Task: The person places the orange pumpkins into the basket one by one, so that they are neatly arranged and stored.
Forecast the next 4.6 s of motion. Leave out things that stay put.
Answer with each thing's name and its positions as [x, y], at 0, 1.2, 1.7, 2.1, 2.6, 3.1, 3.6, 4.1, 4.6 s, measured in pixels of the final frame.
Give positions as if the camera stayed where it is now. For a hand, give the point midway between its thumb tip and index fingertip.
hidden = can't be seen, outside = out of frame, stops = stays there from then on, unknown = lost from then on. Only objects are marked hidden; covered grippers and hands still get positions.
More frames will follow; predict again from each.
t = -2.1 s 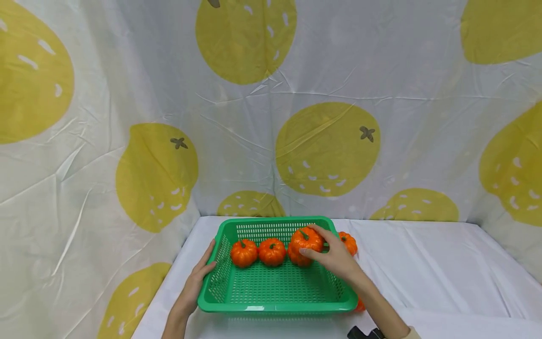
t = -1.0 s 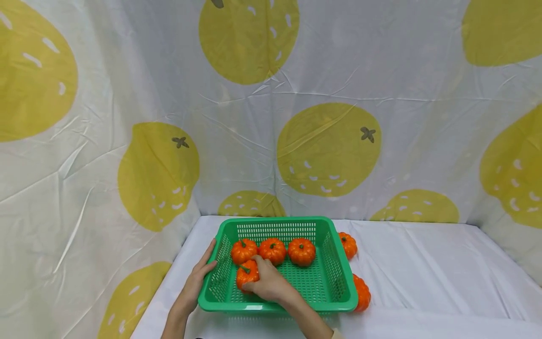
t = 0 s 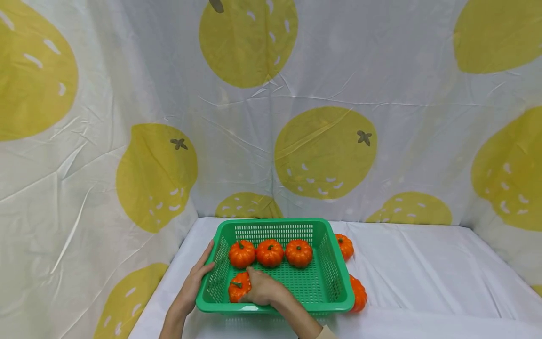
small orange pumpkin: [241, 288] [236, 289] [236, 289] [230, 292] stops
right hand: [247, 287] [245, 286] [245, 280] [263, 259] [342, 245] [356, 276] [356, 284] [362, 284] [363, 281]

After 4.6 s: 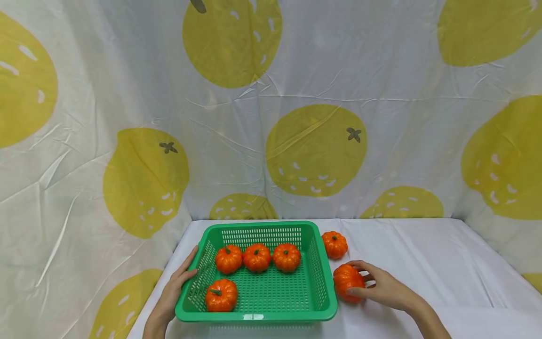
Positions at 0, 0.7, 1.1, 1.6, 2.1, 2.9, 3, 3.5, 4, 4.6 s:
small orange pumpkin: [349, 283] [349, 280] [357, 266] [355, 255] [358, 252] [358, 254] [360, 253] [357, 256] [357, 255] [360, 253]
right hand: [355, 279] [355, 281] [363, 267] [362, 256] [364, 252] [363, 252] [364, 252] [362, 253] [363, 253] [365, 248]

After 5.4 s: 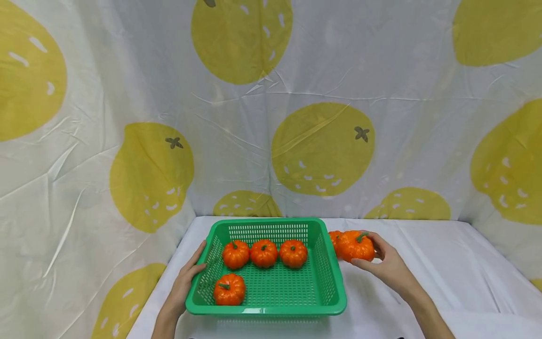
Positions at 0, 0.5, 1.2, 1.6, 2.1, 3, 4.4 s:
small orange pumpkin: [356, 248] [322, 251] [279, 260] [271, 269] [268, 287] [264, 285] [263, 286]
right hand: [360, 247] [327, 251] [285, 257] [276, 269] [276, 287] [269, 283] [346, 240]

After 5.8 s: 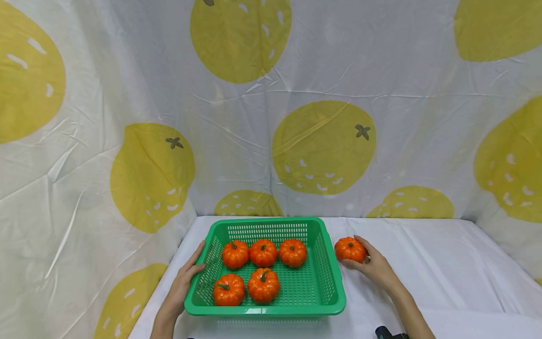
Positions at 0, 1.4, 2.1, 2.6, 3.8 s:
small orange pumpkin: [351, 251] [309, 252] [293, 275] [295, 282] [297, 283]
right hand: [356, 249] [316, 249] [298, 273] [301, 278] [296, 276]

